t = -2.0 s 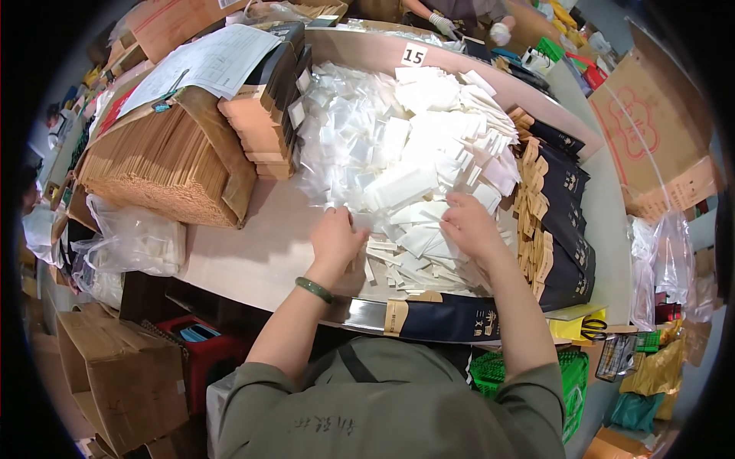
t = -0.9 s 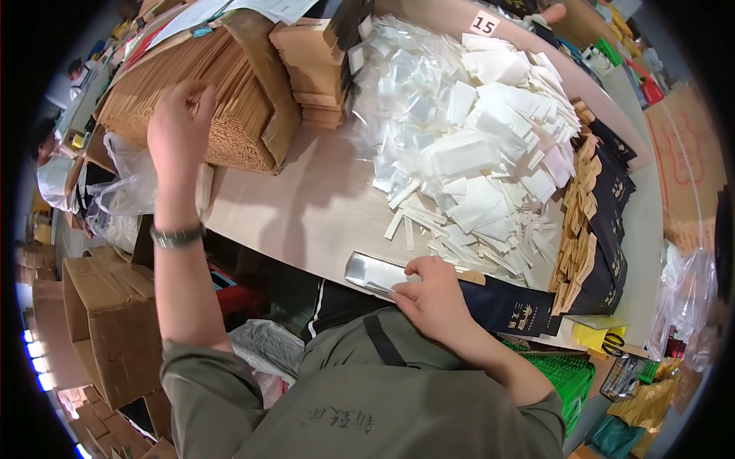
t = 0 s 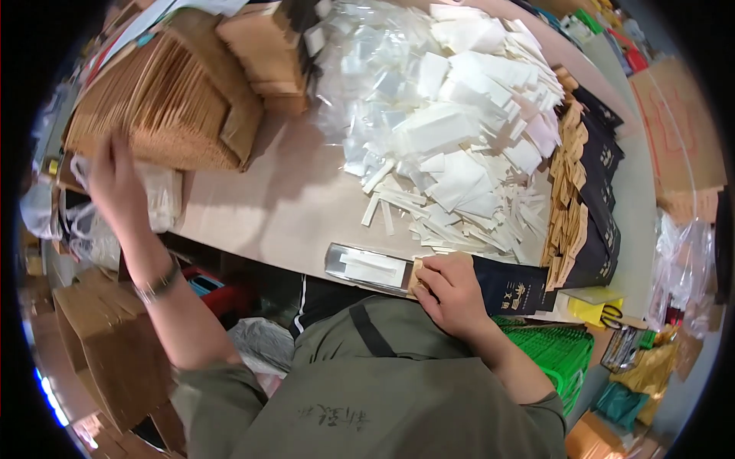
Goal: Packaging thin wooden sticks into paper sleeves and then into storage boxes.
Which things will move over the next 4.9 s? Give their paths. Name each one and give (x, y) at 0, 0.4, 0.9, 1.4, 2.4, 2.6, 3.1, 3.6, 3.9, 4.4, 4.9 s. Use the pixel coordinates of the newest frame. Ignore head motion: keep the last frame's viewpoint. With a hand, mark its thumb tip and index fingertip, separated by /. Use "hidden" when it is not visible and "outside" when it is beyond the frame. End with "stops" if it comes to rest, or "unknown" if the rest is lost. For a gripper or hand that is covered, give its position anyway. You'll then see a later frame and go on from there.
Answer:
shiny metal scoop: (365, 266) (365, 266) (370, 230) (390, 276) (383, 278) (392, 272) (370, 277) stops
navy and tan paper sleeve: (488, 287) (484, 285) (477, 299) (523, 291) (592, 254) stops
navy and tan paper sleeve: hidden hidden (519, 281) (513, 281) (500, 281) (474, 283) stops
pair of wooden chopsticks: (129, 115) (324, 267) (389, 255) hidden hidden hidden hidden hidden hidden hidden hidden
small clear plastic packet: hidden hidden hidden hidden hidden hidden hidden hidden hidden (350, 178) (370, 264)
left hand: (120, 139)/(127, 138) (273, 263)/(275, 260) (374, 263)/(377, 240) (359, 269)/(373, 250) (339, 289)/(352, 253) (363, 272)/(370, 228) (366, 117)/(356, 102) (381, 129)/(365, 121) (383, 127)/(367, 125) (333, 191)/(338, 182) (206, 141)/(197, 126)
right hand: (417, 292)/(420, 275) (415, 305)/(424, 287) (409, 289)/(412, 267) (436, 290)/(447, 281) (407, 275)/(415, 275) (474, 229)/(475, 228) (497, 197)/(502, 199) (440, 146)/(439, 144) (446, 150)/(445, 148) (442, 143)/(443, 142) (401, 184)/(406, 181)

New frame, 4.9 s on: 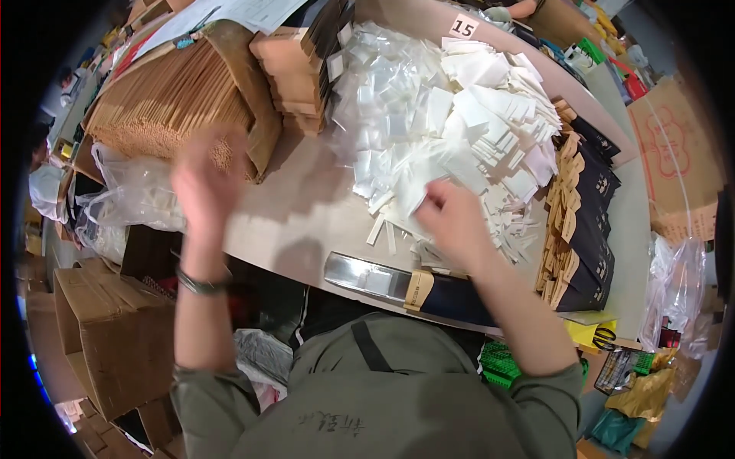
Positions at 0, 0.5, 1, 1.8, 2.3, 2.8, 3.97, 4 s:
shiny metal scoop: (367, 278) (367, 278) (367, 278) (398, 281) (456, 293) (413, 281) (371, 279) (371, 279)
navy and tan paper sleeve: (459, 299) (459, 299) (487, 302) (493, 310) (597, 254) stops
navy and tan paper sleeve: hidden hidden hidden hidden (514, 307) (504, 305) (483, 303) (483, 303)
white napkin with toothpick packet: (416, 197) (360, 278) (372, 280) hidden hidden hidden hidden hidden
left hand: (237, 148)/(231, 133) (199, 96)/(201, 92) (288, 274)/(289, 274) (370, 285)/(381, 253) (407, 336)/(418, 303) (369, 305)/(373, 271) (383, 155)/(392, 140) (375, 159)/(382, 143)
right hand: (410, 208)/(415, 206) (370, 281)/(377, 273) (416, 313)/(422, 293) (408, 304)/(409, 291) (449, 322)/(462, 294) (446, 291)/(451, 292) (511, 263)/(512, 261) (513, 266)/(514, 264)

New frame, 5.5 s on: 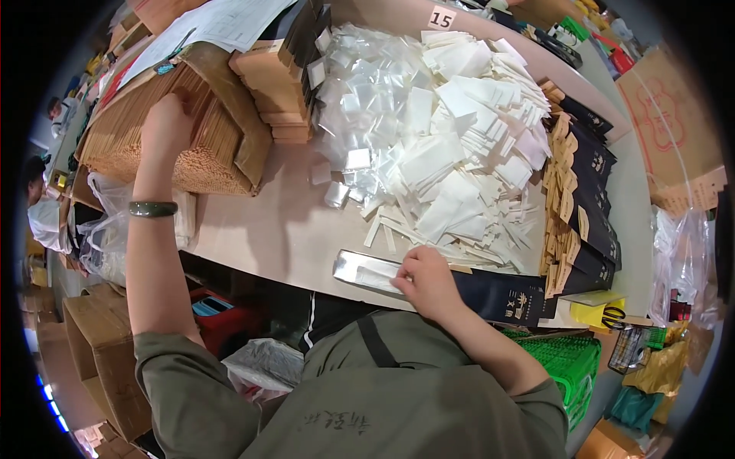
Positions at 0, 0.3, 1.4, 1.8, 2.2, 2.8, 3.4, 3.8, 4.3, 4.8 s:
shiny metal scoop: (367, 271) (367, 271) (418, 258) (479, 325) (404, 273) (371, 275) stops
navy and tan paper sleeve: (487, 294) (491, 290) (560, 266) (597, 240) stops
navy and tan paper sleeve: hidden hidden (492, 297) (507, 291) (506, 290) (478, 293) (478, 293) (478, 293) (478, 293) (484, 294)
white napkin with toothpick packet: hidden hidden hidden hidden hidden hidden hidden (441, 204) (377, 281) (379, 273)
left hand: (184, 109)/(183, 103) (224, 237)/(226, 238) (372, 270)/(371, 247) (426, 332)/(434, 307) (367, 296)/(370, 260) (349, 205)/(343, 185) (377, 278)/(384, 259) (185, 117)/(178, 115) (175, 119)/(179, 111) (292, 277)/(296, 274)
right hand: (396, 285)/(402, 281) (416, 301)/(424, 286) (489, 256)/(498, 254) (448, 309)/(451, 271) (437, 284)/(449, 290) (511, 238)/(514, 238) (446, 223)/(446, 219) (441, 216)/(445, 217) (391, 287)/(400, 285) (414, 301)/(422, 280)

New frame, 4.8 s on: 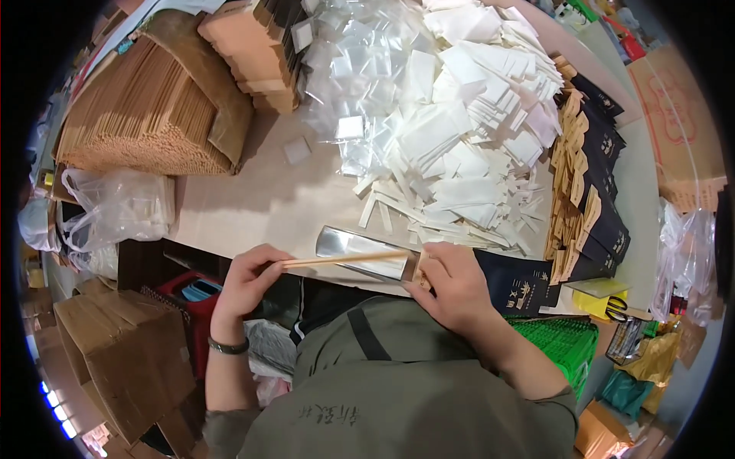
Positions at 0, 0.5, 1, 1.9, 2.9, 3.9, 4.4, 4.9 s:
shiny metal scoop: (363, 252) (371, 243) (398, 260) (395, 276) (363, 263) (363, 263) (363, 263) (352, 232)
navy and tan paper sleeve: (488, 281) (488, 282) (551, 263) (608, 233) stops
navy and tan paper sleeve: hidden hidden hidden (514, 273) (486, 286) (486, 286) (488, 276) (491, 284)
pair of wooden chopsticks: (342, 259) (381, 245) hidden hidden hidden hidden hidden hidden
left hand: (279, 263)/(283, 259) (367, 243)/(365, 232) (359, 260)/(365, 234) (349, 292)/(360, 258) (366, 260)/(358, 244) (137, 120)/(139, 110) (286, 246)/(282, 245) (403, 276)/(399, 240)
right hand: (413, 287)/(422, 266) (415, 290)/(425, 268) (473, 260)/(483, 251) (441, 268)/(447, 270) (477, 201)/(478, 197) (382, 268)/(386, 257) (416, 290)/(423, 268) (404, 284)/(413, 260)

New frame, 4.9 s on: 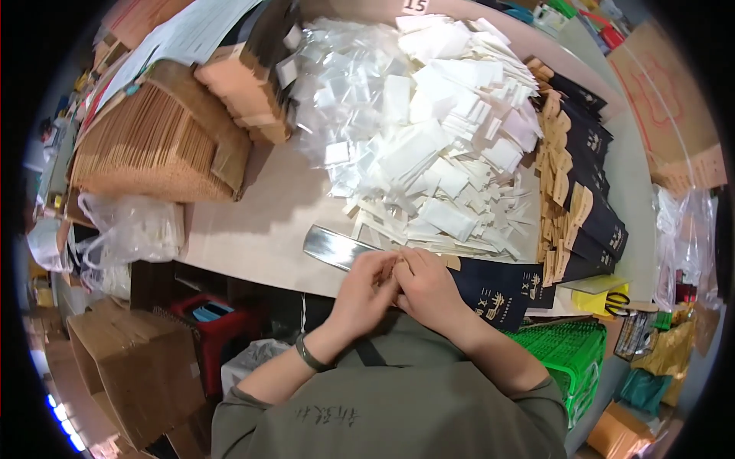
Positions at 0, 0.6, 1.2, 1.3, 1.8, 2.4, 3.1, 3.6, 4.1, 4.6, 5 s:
shiny metal scoop: (340, 249) (447, 289) (387, 290) (373, 291) (348, 279) (348, 279) (348, 279) (348, 279) (348, 279) (348, 279) (347, 264)
navy and tan paper sleeve: (478, 288) (593, 225) stops
navy and tan paper sleeve: hidden (504, 272) (498, 277) (478, 276) (465, 283) (465, 283) (465, 283) (465, 283) (465, 283) (474, 283) (468, 283)
pair of wooden chopsticks: hidden hidden hidden hidden hidden hidden hidden hidden hidden (338, 286) (377, 276)
white napkin with toothpick packet: hidden hidden hidden hidden hidden (440, 217) (435, 214) (355, 249) (334, 274) (360, 272) (377, 266)
small clear plastic packet: hidden hidden hidden hidden hidden hidden (327, 180) (354, 278) hidden hidden hidden
left hand: (392, 287)/(385, 254) (405, 326)/(409, 296) (351, 307)/(358, 269) (359, 309)/(368, 268) (375, 149)/(390, 128) (340, 189)/(339, 181) (326, 192)/(320, 182) (306, 242)/(298, 222) (170, 121)/(169, 115) (278, 279)/(279, 277) (361, 273)/(360, 268)
right hand: (395, 294)/(400, 271) (472, 291)/(476, 267) (426, 278)/(434, 278) (406, 284)/(412, 282) (508, 222)/(511, 221) (454, 222)/(452, 210) (437, 204)/(431, 205) (366, 267)/(371, 262) (355, 282)/(352, 267) (410, 306)/(416, 292) (403, 304)/(410, 288)

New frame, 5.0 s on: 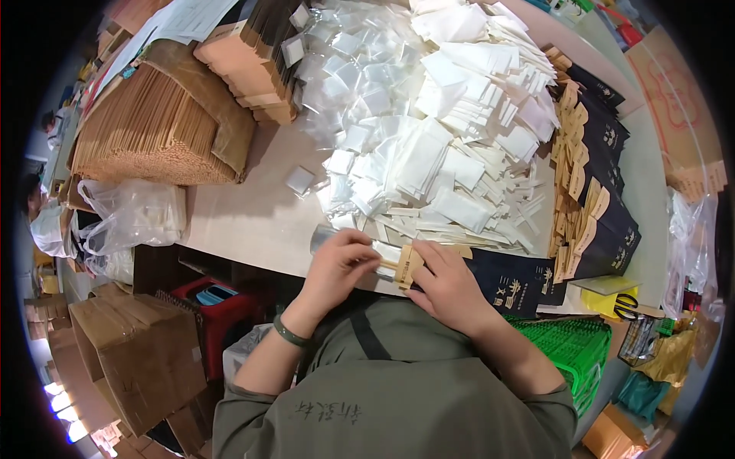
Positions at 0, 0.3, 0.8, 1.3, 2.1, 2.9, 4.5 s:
shiny metal scoop: (356, 249) (350, 244) (363, 227) (350, 254) (433, 245) (386, 268) (386, 268)
navy and tan paper sleeve: (482, 279) (494, 283) (619, 226) (601, 162) hidden hidden hidden
navy and tan paper sleeve: hidden hidden (501, 278) (501, 278) (522, 280) (506, 276) (506, 276)
left hand: (370, 259)/(370, 254) (399, 274)/(397, 249) (341, 263)/(334, 236) (337, 280)/(320, 250) (393, 288)/(391, 264) (470, 359)/(534, 333) (439, 169)/(444, 108)
right hand: (413, 295)/(420, 279) (414, 292)/(415, 271) (571, 244)/(593, 210) (582, 191)/(602, 136) (445, 277)/(463, 273) (530, 151)/(540, 118) (504, 181)/(520, 161)

